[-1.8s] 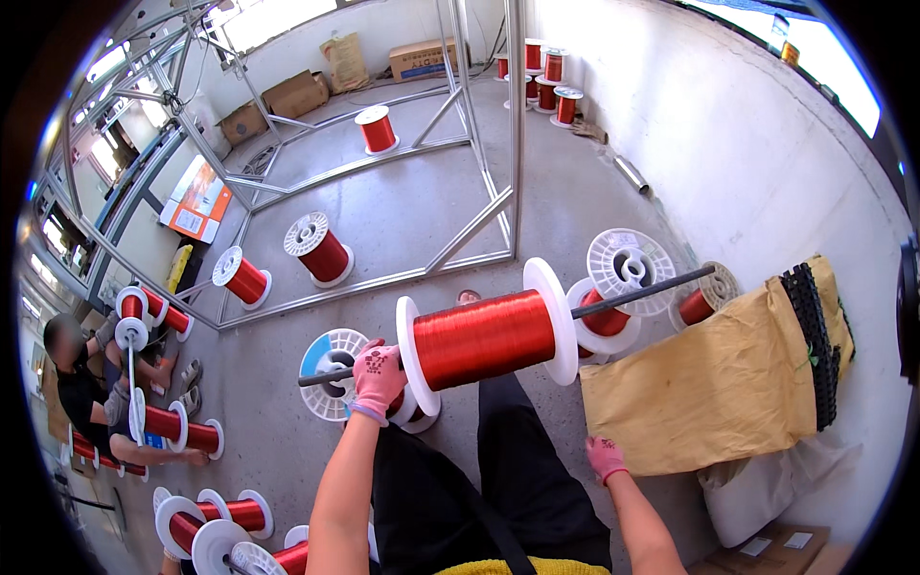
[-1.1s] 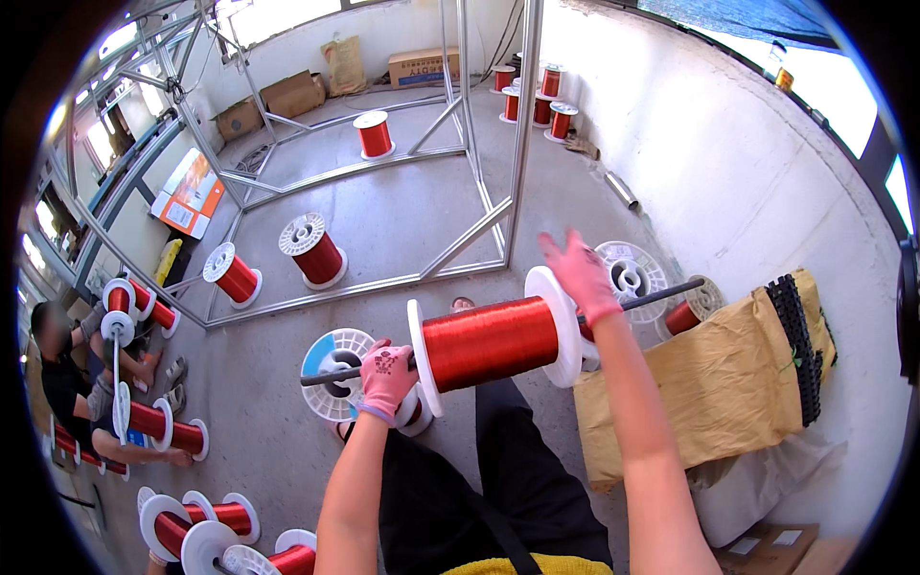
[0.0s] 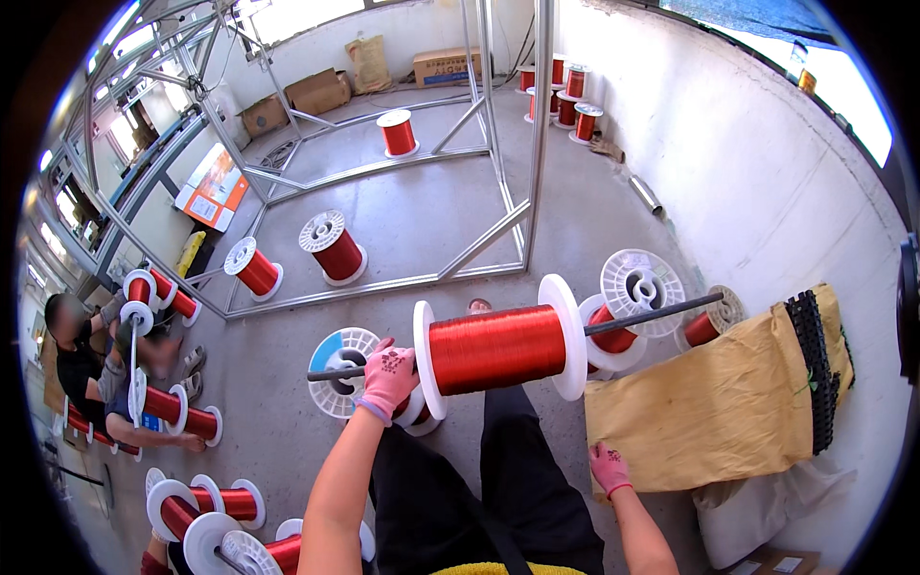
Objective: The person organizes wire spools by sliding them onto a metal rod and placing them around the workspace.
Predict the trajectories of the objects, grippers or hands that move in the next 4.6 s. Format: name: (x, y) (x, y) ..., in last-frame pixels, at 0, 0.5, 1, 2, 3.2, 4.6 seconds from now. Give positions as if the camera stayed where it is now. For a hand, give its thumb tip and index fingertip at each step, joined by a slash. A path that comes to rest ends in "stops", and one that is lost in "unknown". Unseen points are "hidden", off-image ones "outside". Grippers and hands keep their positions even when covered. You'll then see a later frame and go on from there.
dark metal rod: (598, 328) (600, 326) (627, 324) (609, 327) (595, 328) (611, 328)
right hand: (592, 450)/(597, 453) (615, 305)/(625, 293) (565, 303)/(575, 294) (598, 435)/(601, 423) (585, 476)/(591, 480) (575, 442)/(581, 432)

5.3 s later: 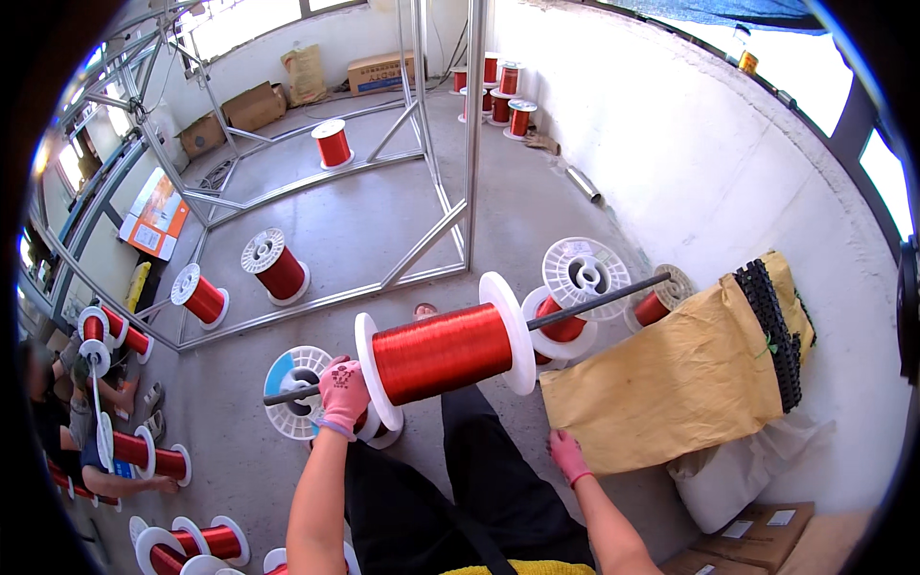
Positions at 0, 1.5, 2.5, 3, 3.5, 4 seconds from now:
dark metal rod: (545, 321) (540, 304) (581, 284) (545, 302) (539, 302) (535, 300)
right hand: (548, 430)/(550, 431) (540, 437)/(541, 428) (521, 259)/(537, 245) (546, 433)/(550, 424) (555, 439)/(559, 437) (565, 300)/(561, 297)

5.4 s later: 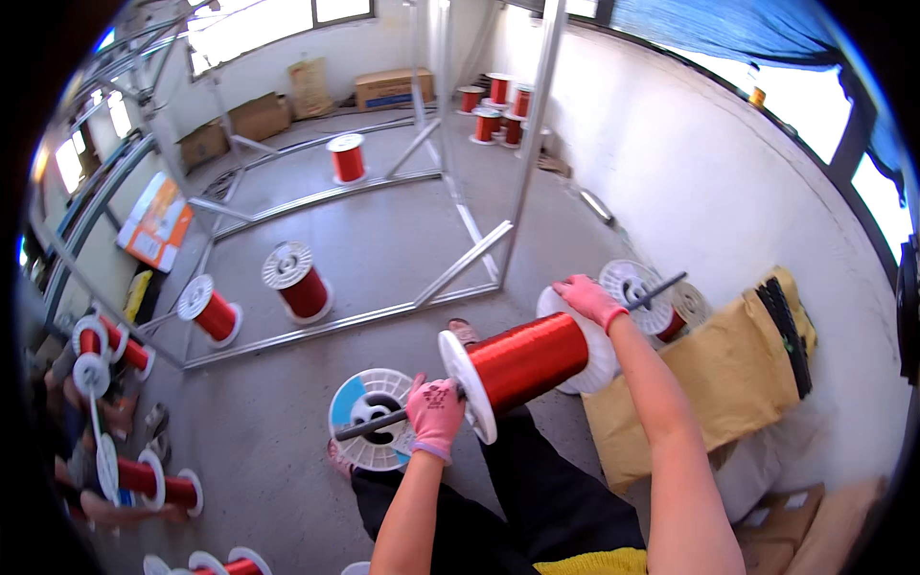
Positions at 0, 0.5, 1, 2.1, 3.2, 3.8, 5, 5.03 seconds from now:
large white spool of red wire: (528, 361) (532, 350) (524, 346) (519, 352) (515, 362) (501, 361) (510, 368) (509, 370)
dark metal rod: (635, 303) (391, 399) (382, 398) (379, 408) (617, 313) (592, 322) stops
left hand: (464, 396)/(457, 392) (465, 385)/(456, 384) (459, 385)/(450, 381) (457, 390)/(446, 387) (445, 392)/(435, 387) (434, 398)/(428, 396) (440, 390)/(437, 375) (438, 392)/(434, 377)
right hand: (559, 284)/(568, 285) (563, 275)/(567, 279) (556, 270)/(560, 272) (562, 396)/(563, 385) (562, 294)/(570, 291) (586, 432)/(590, 435) (554, 293)/(555, 302) (557, 298)/(557, 304)

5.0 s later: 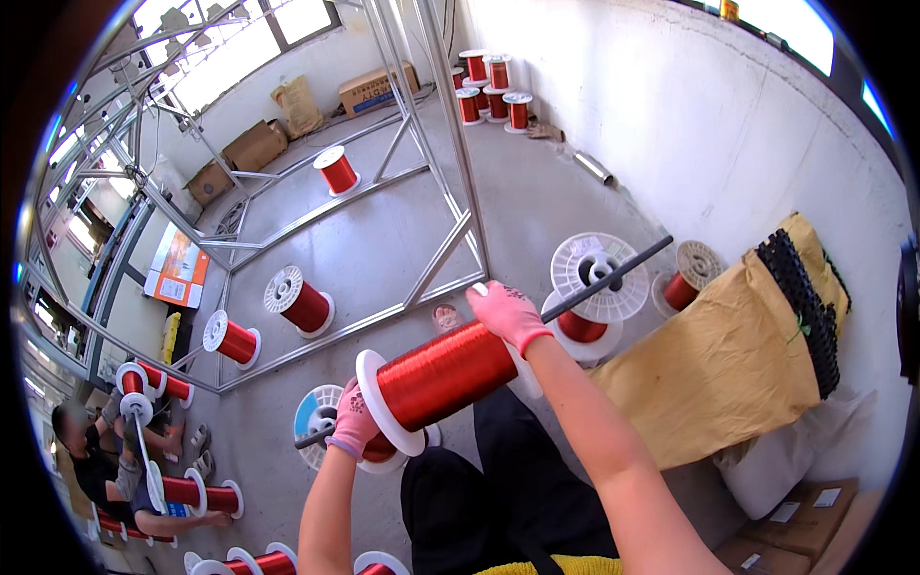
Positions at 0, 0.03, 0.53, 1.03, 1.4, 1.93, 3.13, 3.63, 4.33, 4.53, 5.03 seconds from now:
large white spool of red wire: (447, 374) (448, 375) (447, 364) (446, 370) (444, 373) (442, 369) (460, 360) (462, 359) (456, 366) (452, 367) (448, 374)
dark metal rod: (556, 310) (557, 312) (541, 315) (574, 296) (559, 308) (533, 321) (342, 418) (338, 421) (553, 315) (546, 315) (562, 307)
left hand: (388, 398)/(388, 384) (387, 400)/(387, 385) (392, 404)/(388, 389) (386, 403)/(381, 402) (384, 411)/(379, 406) (387, 403)/(385, 392) (405, 395)/(397, 396) (399, 404)/(394, 398) stops
right hand: (474, 293)/(488, 299) (477, 298)/(489, 300) (564, 436)/(573, 433) (476, 267)/(500, 260) (483, 312)/(496, 305) (564, 437)/(576, 438) (491, 274)/(490, 263) (509, 285)/(518, 262) (570, 434)/(579, 430) (585, 378)/(587, 367) (475, 293)/(492, 289)

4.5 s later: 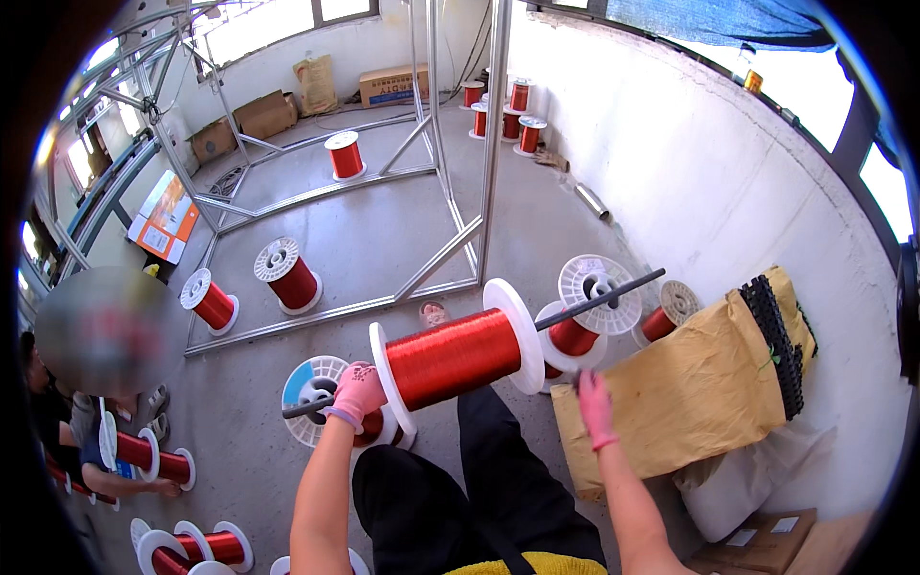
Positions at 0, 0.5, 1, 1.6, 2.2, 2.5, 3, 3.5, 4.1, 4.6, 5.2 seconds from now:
dark metal rod: (549, 322) (565, 317) (543, 324) (547, 324) (542, 325) (542, 327) (544, 324) (557, 318) (526, 329) stops
right hand: (577, 385)/(578, 376) (498, 287)/(510, 287) (560, 470)/(569, 468) (576, 364)/(579, 353) (523, 372)/(528, 361) (561, 475)/(568, 474) (579, 347)/(584, 333) (499, 280)/(502, 283) (555, 466)/(562, 470) (574, 409)/(578, 405) (533, 403)/(539, 392)

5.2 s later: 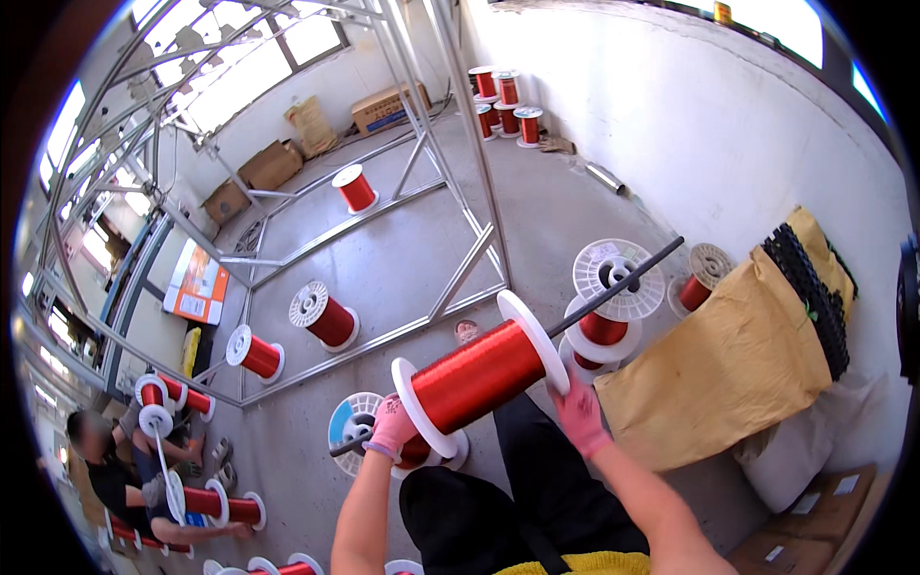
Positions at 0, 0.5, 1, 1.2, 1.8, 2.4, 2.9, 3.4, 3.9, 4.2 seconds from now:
dark metal rod: (562, 326) (565, 326) (563, 324) (595, 309) (572, 328) (574, 320) (573, 324) (575, 321) (591, 309) (593, 304)
left hand: (430, 408)/(427, 398) (425, 407)/(422, 398) (429, 405)/(425, 397) (427, 400)/(424, 393) (424, 412)/(420, 408) (427, 406)/(422, 404) (428, 411)/(423, 406) (427, 404)/(427, 396) (432, 404)/(428, 382) (431, 407)/(412, 382)
right hand: (573, 402)/(579, 390) (614, 467)/(622, 471) (605, 325)/(604, 315) (522, 276)/(537, 277) (612, 473)/(619, 476) (613, 346)/(606, 344) (574, 398)/(579, 385) (602, 445)/(609, 439) (547, 320)/(556, 301) (522, 293)/(533, 297)

